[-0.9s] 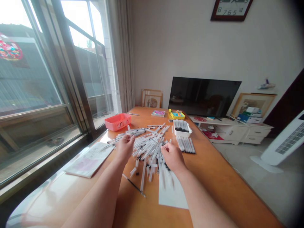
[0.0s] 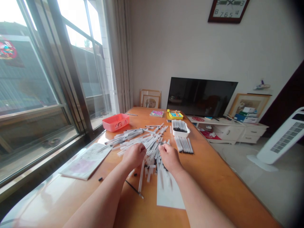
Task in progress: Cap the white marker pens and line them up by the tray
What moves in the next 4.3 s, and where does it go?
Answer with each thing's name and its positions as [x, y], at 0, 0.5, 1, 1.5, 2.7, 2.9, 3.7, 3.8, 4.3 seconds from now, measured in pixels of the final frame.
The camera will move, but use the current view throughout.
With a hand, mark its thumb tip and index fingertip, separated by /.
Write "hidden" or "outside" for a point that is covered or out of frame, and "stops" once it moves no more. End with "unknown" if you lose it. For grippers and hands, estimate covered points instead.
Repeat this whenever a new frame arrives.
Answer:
translucent white pen barrel: hidden [157, 148] [160, 146] [148, 147] [143, 140] [143, 141] [141, 141] [142, 140] [133, 139]
left hand: [145, 152]/[145, 154] [156, 153]/[155, 151] [161, 148]/[159, 156] [150, 142]/[152, 145] [145, 140]/[144, 140] [145, 140]/[144, 141] [145, 140]/[144, 142] [145, 140]/[144, 142] [140, 137]/[137, 142]
right hand: [160, 145]/[161, 153] [166, 139]/[165, 145] [169, 137]/[169, 145] [170, 139]/[168, 142] [150, 149]/[153, 153] [151, 148]/[152, 155] [151, 149]/[154, 154] [152, 148]/[153, 155] [153, 151]/[156, 154]

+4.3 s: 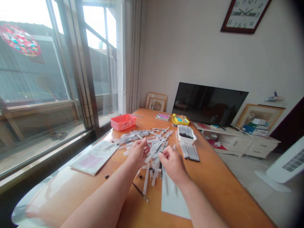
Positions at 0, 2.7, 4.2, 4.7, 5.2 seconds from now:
left hand: [148, 138]/[145, 143] [140, 137]/[138, 138] [147, 140]/[142, 146] [145, 139]/[142, 145] [144, 138]/[141, 145]
right hand: [161, 154]/[164, 157] [167, 150]/[168, 158] [170, 146]/[170, 152] [170, 145]/[167, 155] [168, 146]/[165, 155]

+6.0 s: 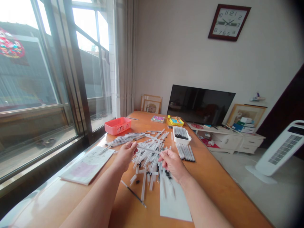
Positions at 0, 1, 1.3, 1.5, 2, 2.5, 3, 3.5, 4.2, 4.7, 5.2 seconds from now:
pile of white pens and barrels: [149, 153] [149, 153] [149, 153] [149, 153] [149, 153] [149, 153] [149, 153] [146, 150] [145, 147] [146, 149] [148, 149]
translucent white pen: [147, 149] [144, 152] [142, 153] [143, 152] [147, 148] [150, 151] [135, 139] hidden hidden hidden hidden
left hand: [139, 142]/[137, 149] [140, 141]/[137, 151] [138, 140]/[135, 150] [137, 138]/[135, 147] [144, 143]/[144, 144] [150, 147]/[149, 150] [140, 142]/[139, 144] [161, 168]/[163, 159] [141, 160]/[149, 159] [141, 157]/[145, 157] [146, 153]/[148, 150]
right hand: [161, 152]/[161, 157] [154, 157]/[154, 165] [151, 157]/[150, 163] [152, 153]/[150, 160] [162, 151]/[161, 156] [155, 156]/[154, 156] [162, 154]/[161, 150] [168, 155]/[165, 151] [166, 160]/[162, 156] [170, 154]/[167, 151] [169, 155]/[165, 152]

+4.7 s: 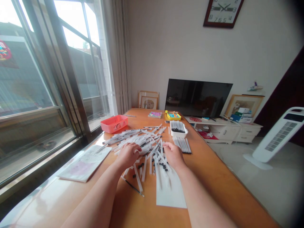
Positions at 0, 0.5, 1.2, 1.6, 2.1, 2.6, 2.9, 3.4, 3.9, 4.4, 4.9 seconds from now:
pile of white pens and barrels: [142, 144] [144, 145] [140, 145] [140, 145] [140, 145] [142, 142] [138, 142] stops
black ink refill with clear end: [132, 186] [132, 186] [132, 186] [135, 170] [142, 158] hidden hidden hidden hidden hidden hidden
small black pen cap: [99, 182] [99, 182] [99, 182] [107, 174] hidden hidden hidden hidden hidden hidden hidden
small black pen cap: hidden hidden hidden hidden hidden hidden [167, 170] [167, 170] [167, 170] [167, 170] [145, 180]
left hand: [137, 153]/[141, 152] [141, 148]/[144, 145] unknown
right hand: [165, 147]/[162, 145] [164, 149]/[161, 147] [136, 193]/[143, 188] [145, 173]/[143, 174] [148, 162]/[146, 160] [173, 141]/[170, 142] [172, 142]/[170, 143] [164, 145]/[164, 144] [167, 141]/[165, 141] [164, 150]/[165, 152] [149, 181]/[148, 181]

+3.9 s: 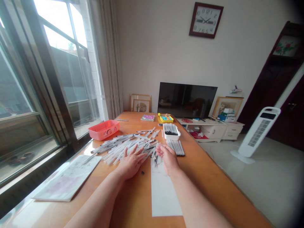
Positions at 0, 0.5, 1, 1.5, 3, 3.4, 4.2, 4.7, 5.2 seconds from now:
small black pen cap: [143, 173] [143, 173] [140, 191] hidden hidden hidden hidden hidden hidden
left hand: [142, 160]/[149, 155] [139, 153]/[140, 147] [128, 148]/[130, 145] [133, 160]/[133, 160] [138, 157]/[140, 159] [140, 158]/[141, 162] [151, 166]/[151, 168] [152, 164]/[152, 167] [144, 157]/[144, 159]
right hand: [161, 146]/[159, 146] [158, 155]/[160, 158] [143, 191]/[142, 192] [161, 151]/[160, 150] [154, 164]/[160, 168] [152, 167]/[156, 168] [162, 158]/[162, 160] [165, 155]/[165, 157] [162, 157]/[165, 156]

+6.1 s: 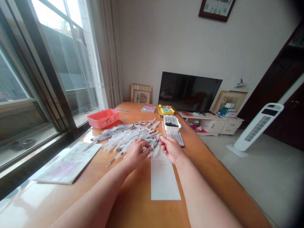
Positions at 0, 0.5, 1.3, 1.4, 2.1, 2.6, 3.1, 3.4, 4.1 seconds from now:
thin black ink refill: [159, 139] [170, 141] [174, 142] [175, 142] [175, 141] [169, 134] [167, 136] [165, 137] [154, 141]
left hand: [150, 148]/[149, 151] [154, 155]/[154, 154] [164, 163]/[169, 160] [164, 163]/[166, 161] [149, 155]/[150, 158] [147, 149]/[149, 151] [146, 149]/[148, 150] [146, 150]/[148, 150] [150, 149]/[149, 151]
right hand: [161, 136]/[160, 139] [172, 135]/[171, 138] [177, 137]/[176, 138] [178, 136]/[177, 138] [176, 135]/[175, 138] [172, 131]/[171, 132] [169, 131]/[168, 132] [168, 131]/[166, 133] [153, 138]/[151, 141]

